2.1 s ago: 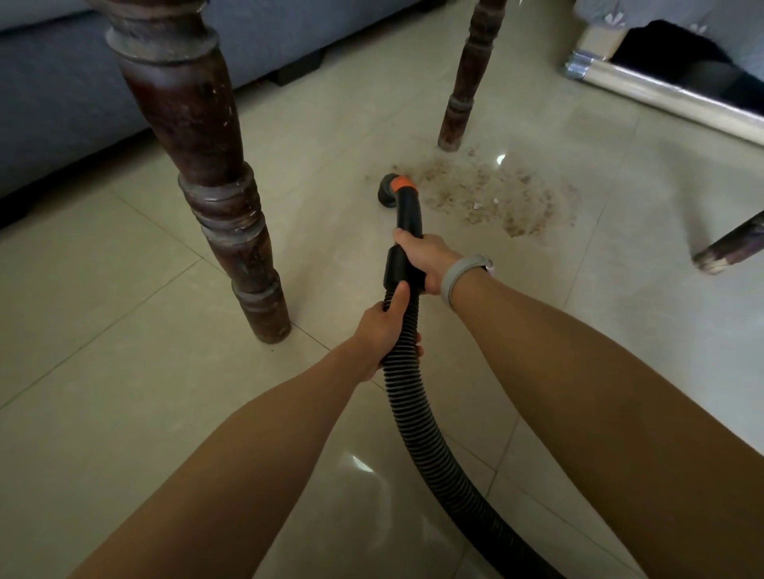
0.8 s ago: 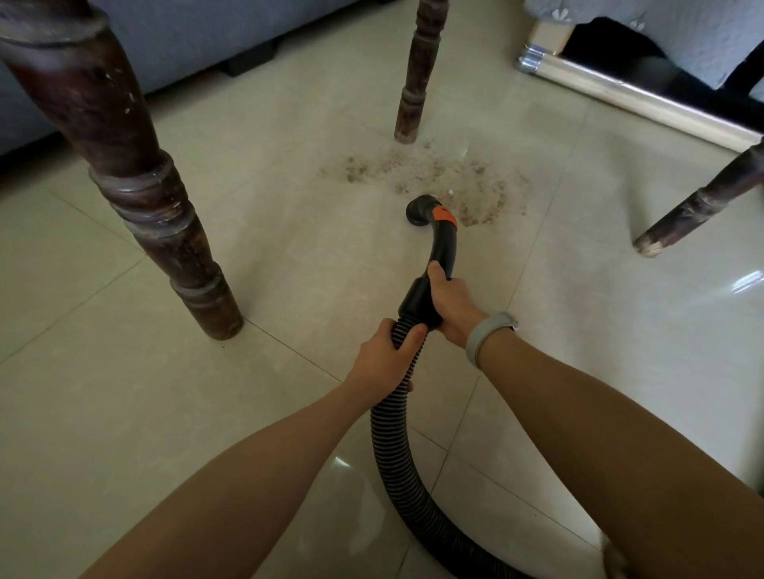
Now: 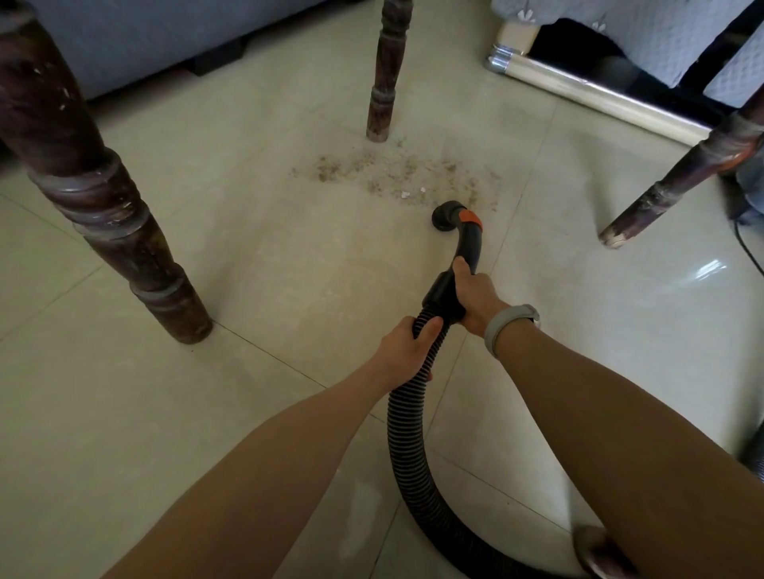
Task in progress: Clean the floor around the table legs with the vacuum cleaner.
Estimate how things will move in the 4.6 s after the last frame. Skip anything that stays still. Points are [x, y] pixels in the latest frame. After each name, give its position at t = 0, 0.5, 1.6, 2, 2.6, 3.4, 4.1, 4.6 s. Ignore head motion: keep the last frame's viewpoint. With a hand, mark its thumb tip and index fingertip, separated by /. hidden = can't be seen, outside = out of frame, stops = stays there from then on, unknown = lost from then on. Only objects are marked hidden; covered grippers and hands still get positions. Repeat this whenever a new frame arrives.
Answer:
black vacuum hose wand with orange collar and round brush: [467, 253] [501, 245] [506, 264] [498, 267] [468, 246] [429, 232] [369, 218] [313, 198]
left hand: [442, 317]/[427, 332] [469, 310]/[450, 324] [472, 315]/[453, 336] [455, 318]/[437, 339] [427, 298]/[414, 322] [402, 285]/[394, 314] [337, 272]/[340, 304] [285, 257]/[296, 288]
right hand: [455, 261]/[454, 278] [486, 256]/[475, 272] [498, 265]/[477, 277] [482, 269]/[465, 284] [442, 255]/[438, 270] [409, 242]/[406, 259] [349, 227]/[347, 245] [296, 208]/[299, 226]

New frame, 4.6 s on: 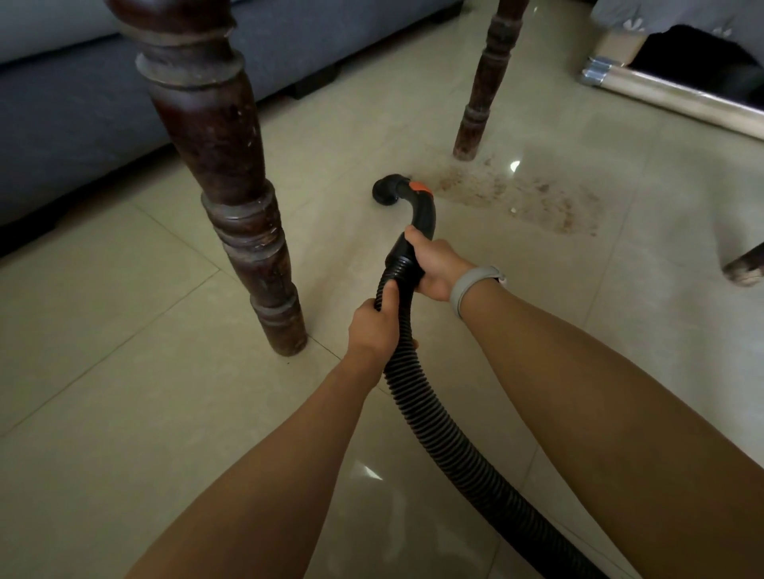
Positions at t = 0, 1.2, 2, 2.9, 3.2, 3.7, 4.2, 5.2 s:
black vacuum hose wand with orange collar and round brush: [423, 222] [634, 307] [609, 334] [481, 387] [428, 551] hidden hidden hidden
left hand: [394, 282]/[399, 313] [608, 385]/[586, 418] [554, 421]/[536, 444] [351, 450]/[339, 448] outside unknown
right hand: [402, 230]/[401, 248] [597, 318]/[602, 336] [550, 351]/[549, 362] [452, 430]/[461, 450] outside unknown

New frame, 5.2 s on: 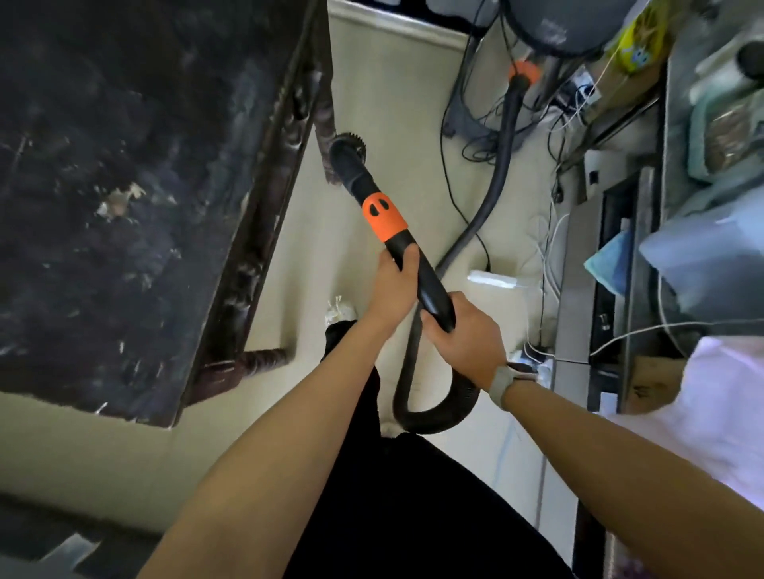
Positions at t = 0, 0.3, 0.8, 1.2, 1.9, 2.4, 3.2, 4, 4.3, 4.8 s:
black vacuum hose wand with orange collar and round brush: [411, 258] [396, 65] outside outside outside outside outside [254, 94] [255, 113] [240, 103]
left hand: [411, 240]/[405, 244] [395, 36]/[393, 48] outside outside outside outside outside [254, 86]/[270, 94] [255, 104]/[268, 117] [243, 90]/[248, 107]
right hand: [421, 309]/[435, 303] [412, 109]/[433, 104] outside outside outside outside outside [228, 95]/[238, 103] [227, 112]/[236, 121] [210, 105]/[216, 106]

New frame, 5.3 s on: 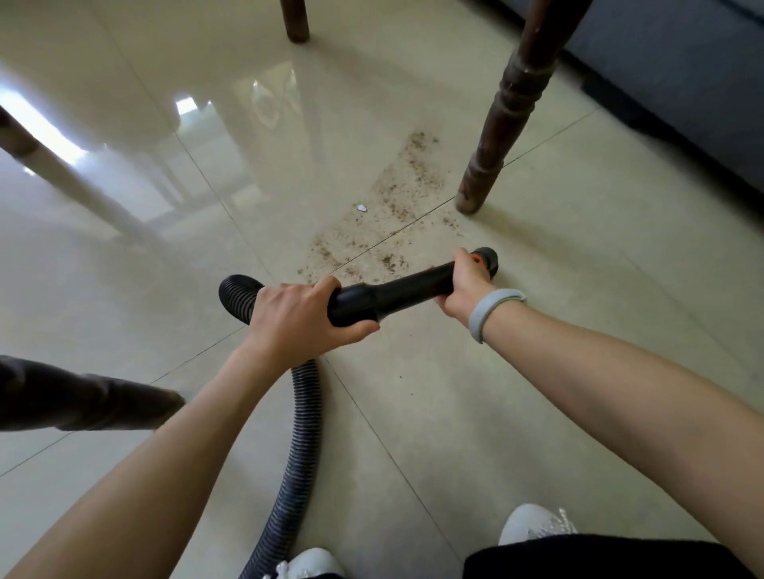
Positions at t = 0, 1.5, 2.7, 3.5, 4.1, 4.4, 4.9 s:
black vacuum hose wand with orange collar and round brush: [408, 290] [472, 309] [392, 353] [323, 411] [345, 480] [295, 461] [330, 478]
left hand: [376, 325]/[334, 297] [421, 365]/[407, 358] [370, 382]/[354, 380] [327, 434]/[314, 461] [349, 486]/[335, 511] [296, 461]/[293, 492] [336, 485]/[318, 510]
right hand: [448, 253]/[452, 265] [495, 273]/[506, 279] [436, 287]/[436, 307] [340, 338]/[351, 351] [369, 401]/[374, 414] [298, 375]/[309, 387] [362, 404]/[365, 414]

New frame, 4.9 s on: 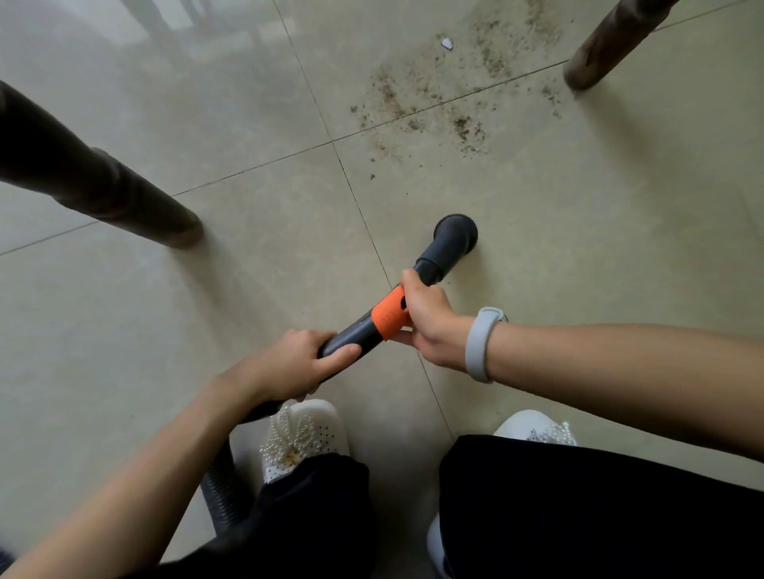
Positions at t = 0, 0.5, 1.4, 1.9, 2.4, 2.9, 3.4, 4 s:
black vacuum hose wand with orange collar and round brush: [352, 340] [306, 342] [285, 230] [285, 314] [260, 247] [315, 154] [285, 185] [291, 213]
left hand: [360, 347]/[336, 365] [328, 309]/[322, 338] [307, 194]/[305, 228] [310, 291]/[304, 313] [279, 208]/[277, 249] [329, 120]/[321, 168] [303, 157]/[296, 202] [310, 190]/[299, 236]
right hand: [399, 278]/[398, 289] [326, 236]/[333, 254] [305, 134]/[315, 155] [338, 229]/[341, 247] [282, 141]/[287, 168] [345, 64]/[339, 91] [314, 86]/[317, 118] [321, 138]/[319, 163]

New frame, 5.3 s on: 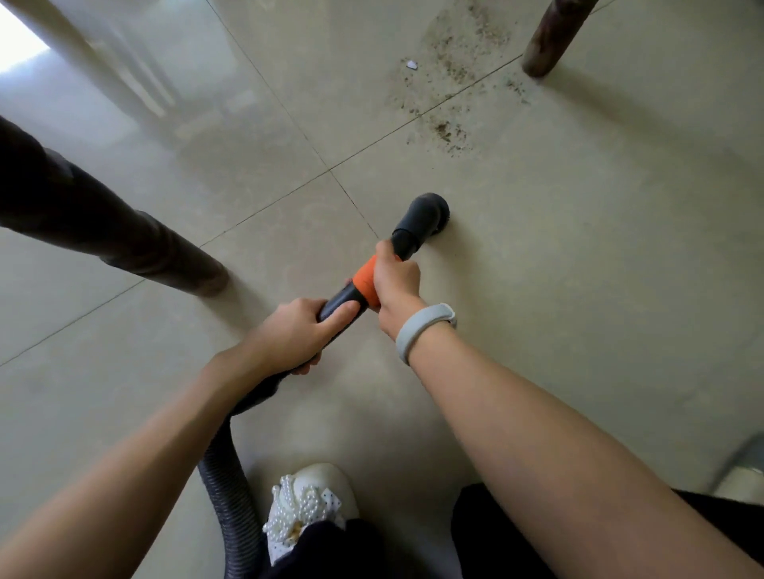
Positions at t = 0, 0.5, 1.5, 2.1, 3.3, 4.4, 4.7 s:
black vacuum hose wand with orange collar and round brush: [337, 310] [335, 354] [187, 475] [203, 483] [332, 302] [335, 156] [341, 139]
left hand: [358, 302]/[339, 330] [351, 354]/[322, 373] [222, 447]/[225, 466] [266, 453]/[238, 481] [339, 292]/[325, 321] [346, 172]/[334, 200] [357, 143]/[340, 173]
right hand: [376, 249]/[375, 265] [381, 302]/[375, 318] [285, 341]/[285, 364] [309, 389]/[298, 408] [391, 197]/[391, 216] [330, 102]/[339, 133] [349, 82]/[352, 109]

